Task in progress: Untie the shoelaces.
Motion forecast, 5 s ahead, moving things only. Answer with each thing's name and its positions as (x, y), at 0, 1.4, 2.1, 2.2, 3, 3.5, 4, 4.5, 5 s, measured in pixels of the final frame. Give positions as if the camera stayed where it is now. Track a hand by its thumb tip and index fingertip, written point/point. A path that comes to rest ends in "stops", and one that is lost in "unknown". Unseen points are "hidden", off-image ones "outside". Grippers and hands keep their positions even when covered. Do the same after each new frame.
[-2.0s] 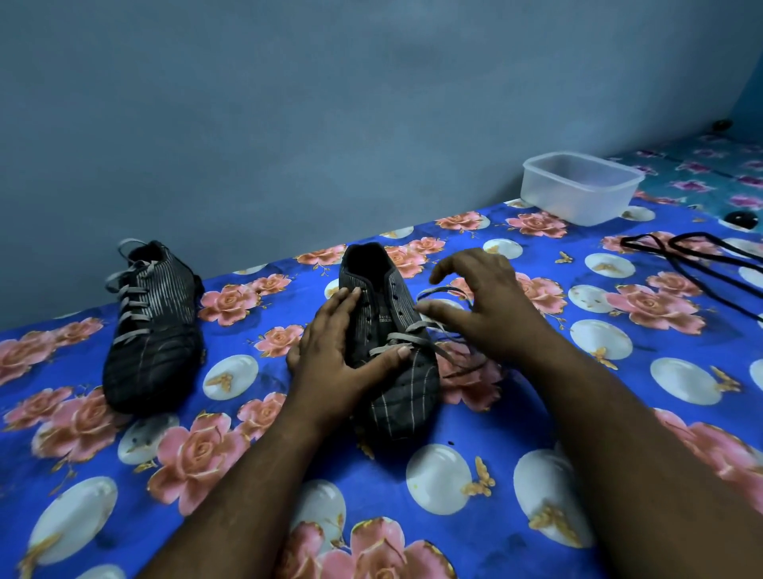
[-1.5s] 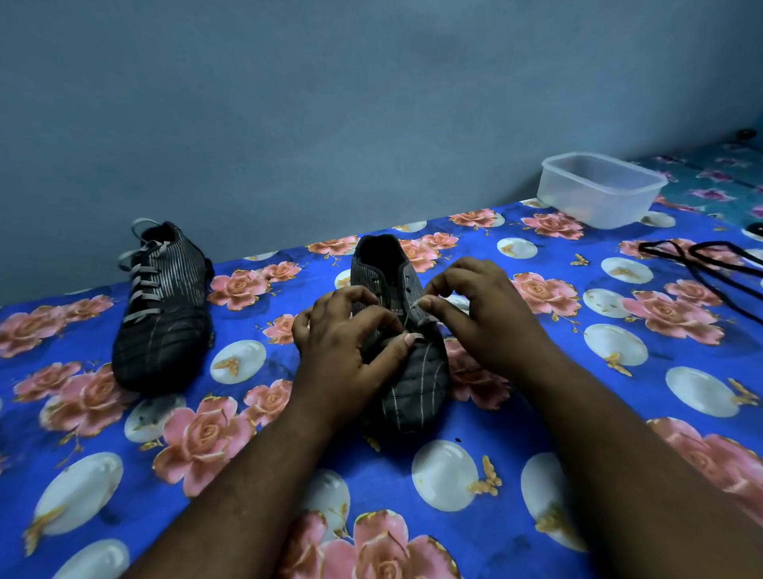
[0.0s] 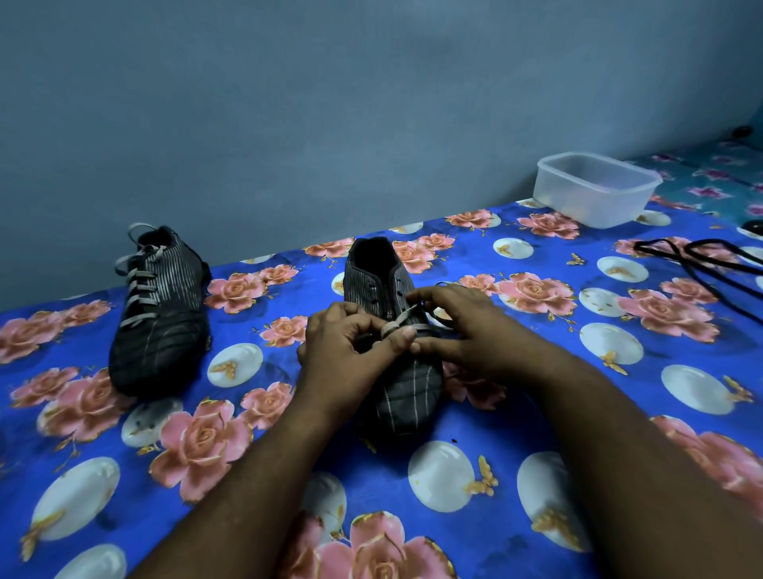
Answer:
grey shoelace: (403, 322) (404, 321) (377, 325) (370, 322) (385, 325) (391, 323) (372, 319) (394, 326) (377, 323)
left hand: (410, 330)/(397, 336) (391, 322)/(392, 314) (335, 307)/(323, 295) (310, 307)/(298, 297) (359, 307)/(360, 314) (384, 318)/(377, 315) (302, 300)/(300, 303) (377, 317)/(375, 321) (334, 289)/(322, 288)

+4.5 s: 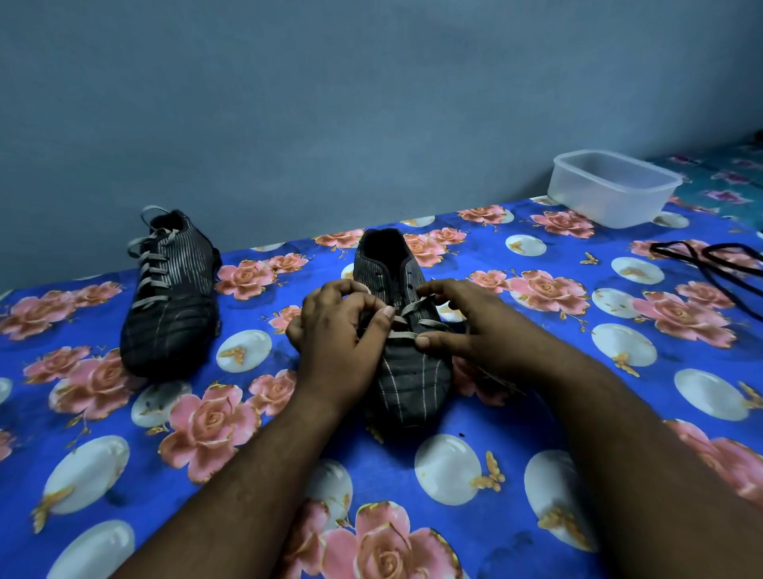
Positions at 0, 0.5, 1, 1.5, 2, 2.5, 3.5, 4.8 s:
grey shoelace: (405, 318) (388, 314) (395, 315) (403, 316) (387, 312) (304, 330) (382, 323) (411, 310)
left hand: (388, 308)/(385, 313) (346, 279)/(333, 278) (368, 296)/(367, 305) (391, 300)/(380, 295) (350, 285)/(353, 299) (402, 320)/(384, 270) (424, 351)/(382, 268) (431, 351)/(385, 272)
right hand: (420, 340)/(416, 289) (416, 341)/(417, 291) (419, 339)/(417, 290) (416, 339)/(417, 290) (418, 340)/(417, 289) (401, 334)/(402, 322) (389, 329)/(394, 317) (431, 285)/(432, 287)

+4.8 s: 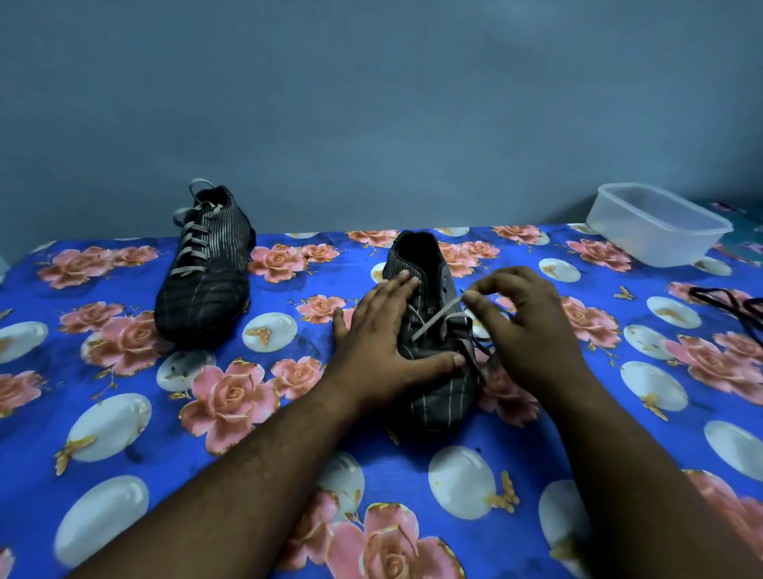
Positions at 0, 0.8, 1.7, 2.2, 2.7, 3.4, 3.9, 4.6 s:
grey shoelace: (444, 316) (454, 318) (462, 316) (424, 331) (452, 316) (439, 330) (491, 335) (464, 327)
left hand: (462, 360)/(421, 275) (463, 361)/(421, 275) (463, 360)/(422, 274) (461, 357)/(420, 276) (461, 361)/(421, 275) (461, 358)/(421, 277) (461, 360)/(444, 282) (459, 359)/(450, 297)
right hand: (467, 295)/(468, 297) (481, 284)/(483, 291) (496, 275)/(496, 278) (434, 327)/(437, 323) (468, 292)/(476, 274) (433, 334)/(431, 317) (521, 277)/(545, 254) (460, 337)/(466, 340)

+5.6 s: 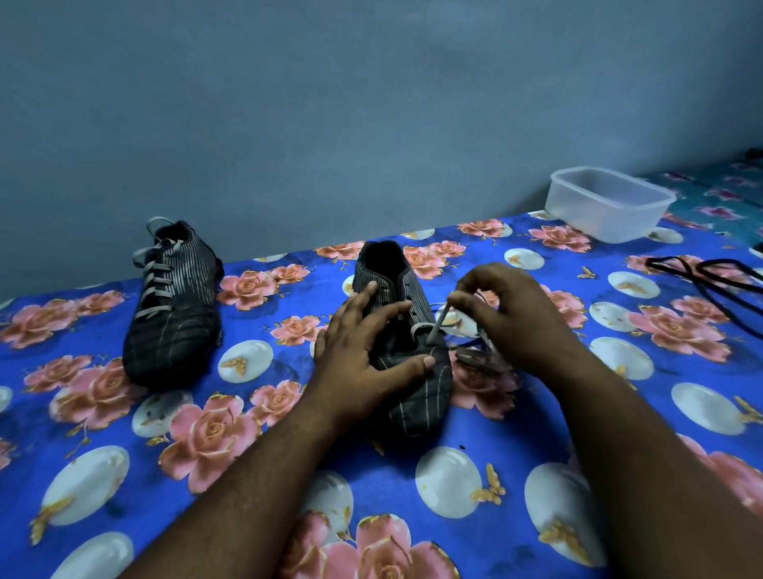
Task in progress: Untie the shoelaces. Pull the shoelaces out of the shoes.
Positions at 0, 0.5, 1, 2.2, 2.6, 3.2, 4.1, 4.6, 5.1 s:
black striped shoe: (403, 339) (402, 339) (403, 338) (402, 340) (403, 339) (404, 338) (409, 322) (413, 268) (400, 253)
grey shoelace: (451, 331) (446, 328) (466, 322) (466, 336) (452, 329) (540, 323) (564, 325) stops
left hand: (430, 362)/(413, 303) (430, 363)/(416, 303) (430, 363)/(414, 303) (428, 362)/(412, 302) (428, 362)/(414, 302) (430, 362)/(415, 302) (467, 404)/(388, 296) (449, 315)/(399, 248) (402, 299)/(360, 248)
right hand: (448, 296)/(457, 303) (430, 323)/(441, 312) (481, 265)/(491, 280) (449, 301)/(461, 283) (443, 311)/(453, 318) (460, 320)/(454, 301) (444, 310)/(441, 287) (458, 291)/(461, 276) (416, 320)/(422, 293)

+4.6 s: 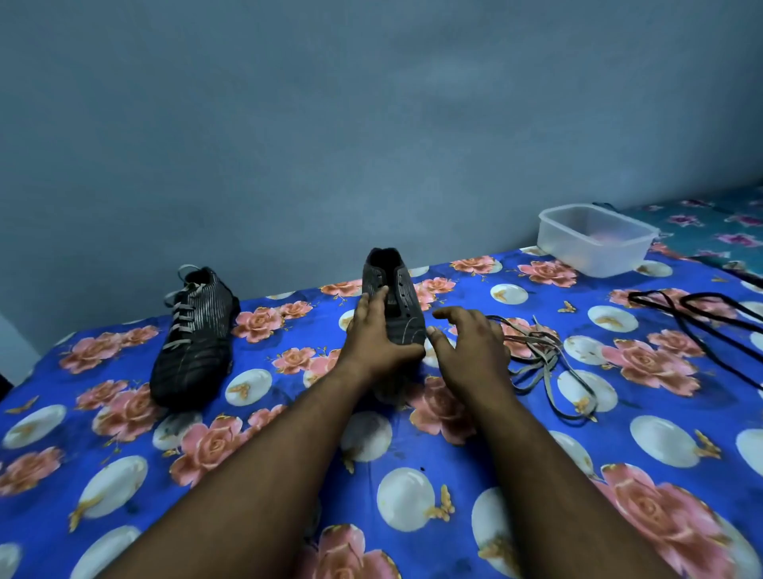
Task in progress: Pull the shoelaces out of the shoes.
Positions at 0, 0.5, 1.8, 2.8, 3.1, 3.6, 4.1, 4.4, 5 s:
black striped shoe: (395, 306) (381, 291) stops
black striped shoe: (194, 339) (194, 339) (293, 395) (320, 397) (320, 397) (319, 398) (312, 402) stops
grey shoelace: (181, 313) (181, 313) (181, 313) (298, 364) (301, 361) (300, 373) (299, 376) (303, 373) (297, 374)
left hand: (423, 349)/(383, 289) (379, 334)/(345, 289) (320, 482)/(265, 406) (214, 332)/(211, 350) (182, 338)/(175, 349) (282, 353)/(283, 335) (285, 358)/(290, 330) (298, 373)/(295, 332) (298, 373)/(295, 331)
right hand: (431, 327)/(436, 313) (391, 354)/(399, 329) (308, 366)/(320, 361) (329, 361)/(358, 373) (385, 331)/(426, 374) (317, 361)/(317, 344) (302, 360)/(309, 358) (311, 360)/(315, 372) (310, 365)/(307, 376)

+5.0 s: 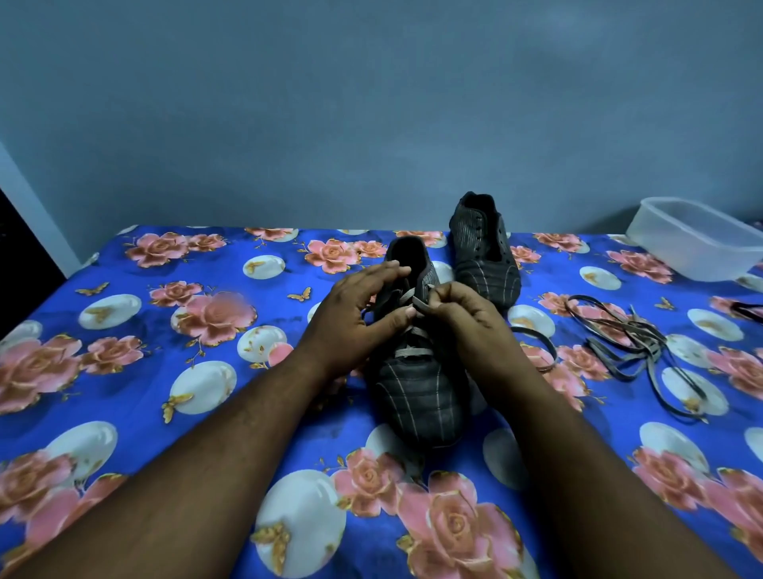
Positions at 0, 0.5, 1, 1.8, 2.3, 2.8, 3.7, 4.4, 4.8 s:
black striped shoe: (415, 346) (418, 347) (418, 346) (418, 346) (420, 346) (419, 347) (419, 347) (427, 352) (434, 360)
grey shoelace: (416, 312) (420, 313) (420, 313) (421, 309) (430, 303) (416, 306) (418, 306) (431, 314) (437, 317)
left hand: (409, 311)/(407, 267) (413, 315)/(411, 269) (414, 315)/(411, 270) (414, 314)/(410, 270) (415, 314)/(410, 272) (414, 313)/(411, 272) (417, 314)/(411, 271) (425, 322)/(422, 276) (432, 327)/(429, 280)
right hand: (429, 306)/(430, 316) (432, 303)/(433, 313) (435, 299)/(440, 302) (432, 295)/(446, 282) (521, 259)/(508, 263) (424, 298)/(429, 300) (431, 297)/(435, 297) (455, 295)/(456, 304) (461, 295)/(460, 305)

